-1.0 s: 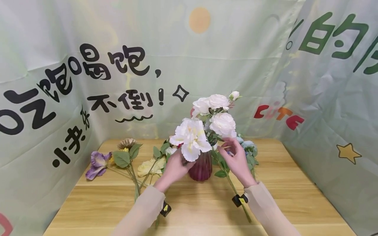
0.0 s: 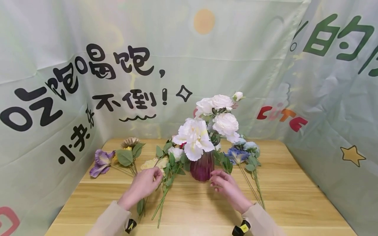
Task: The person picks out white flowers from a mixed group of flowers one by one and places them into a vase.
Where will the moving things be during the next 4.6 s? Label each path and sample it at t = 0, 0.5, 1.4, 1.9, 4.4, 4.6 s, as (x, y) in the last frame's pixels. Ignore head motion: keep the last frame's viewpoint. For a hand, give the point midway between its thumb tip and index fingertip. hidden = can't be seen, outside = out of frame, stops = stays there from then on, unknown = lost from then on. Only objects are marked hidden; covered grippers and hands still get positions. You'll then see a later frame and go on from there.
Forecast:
white rose with leafy stem: (172, 165) (172, 165) (173, 163) (173, 157) (155, 116) (153, 115)
left hand: (164, 179) (168, 182) (169, 187) (161, 183) (169, 140) (168, 139)

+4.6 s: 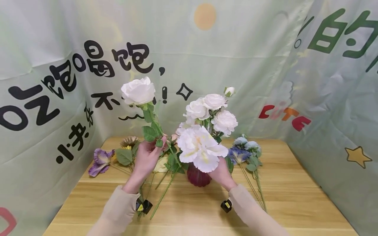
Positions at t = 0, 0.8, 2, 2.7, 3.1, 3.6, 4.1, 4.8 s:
white rose with leafy stem: (149, 117) (143, 116) (172, 120) (162, 122) (162, 122) (163, 124) (166, 117) (174, 132)
white iris: (202, 147) (202, 147) (202, 147) (202, 147) (202, 147) (203, 129) stops
left hand: (168, 138) (175, 129) (191, 136) (187, 136) (187, 137) (190, 138) (189, 136) (197, 138)

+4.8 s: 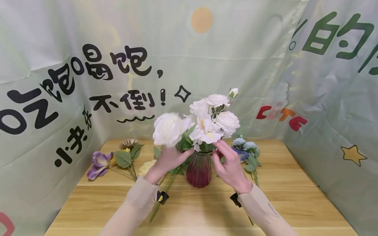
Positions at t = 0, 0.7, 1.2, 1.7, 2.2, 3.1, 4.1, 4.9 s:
white rose with leafy stem: (174, 134) (172, 135) (179, 129) (188, 133) (184, 135) (177, 130) stops
white iris: (205, 130) (205, 132) (205, 135) (207, 139) stops
left hand: (196, 139) (185, 136) (189, 131) (195, 139) (190, 145) (173, 163) (199, 160) (205, 150)
right hand: (216, 149) (216, 151) (220, 153) (224, 157) (223, 162) (234, 176) (234, 184) (227, 187)

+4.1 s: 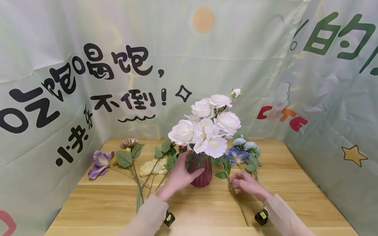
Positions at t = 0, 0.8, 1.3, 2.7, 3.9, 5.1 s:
white rose with leafy stem: (226, 168) (222, 169) (223, 166) (237, 151) (251, 113) (298, 95)
white iris: (209, 139) (209, 139) (209, 139) (209, 139) (193, 131) (192, 129)
left hand: (200, 160) (205, 150) (197, 154) (195, 165) (204, 151) (199, 139)
right hand: (234, 184) (227, 187) (229, 180) (234, 172) (240, 146) (251, 127)

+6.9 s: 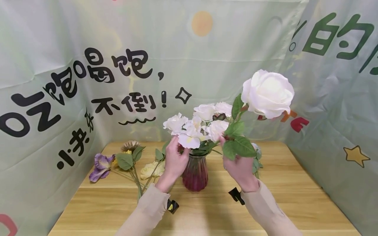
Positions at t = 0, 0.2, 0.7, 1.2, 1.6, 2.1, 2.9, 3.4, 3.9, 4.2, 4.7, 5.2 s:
white rose with leafy stem: (248, 110) (251, 109) (246, 112) (241, 115) (232, 122) (247, 117) (242, 111) (268, 105) (289, 96) (262, 105) (237, 122) (255, 108)
left hand: (193, 141) (193, 141) (196, 146) (194, 153) (192, 159) (197, 162) stops
right hand: (225, 138) (226, 137) (225, 137) (221, 139) (217, 142) (224, 139) (222, 137) (234, 130) (245, 126) (232, 132) (219, 142) (228, 134)

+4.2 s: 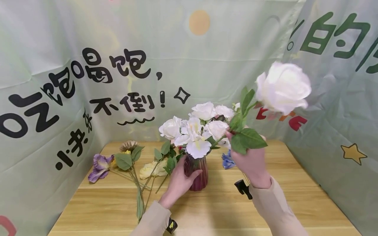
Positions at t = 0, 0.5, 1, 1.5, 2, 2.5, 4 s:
white rose with leafy stem: (260, 105) (235, 122) (254, 107) (287, 93) (271, 90) (224, 116) (231, 132)
right hand: (230, 132) (218, 142) (227, 133) (242, 124) (234, 127) (213, 144) (227, 139)

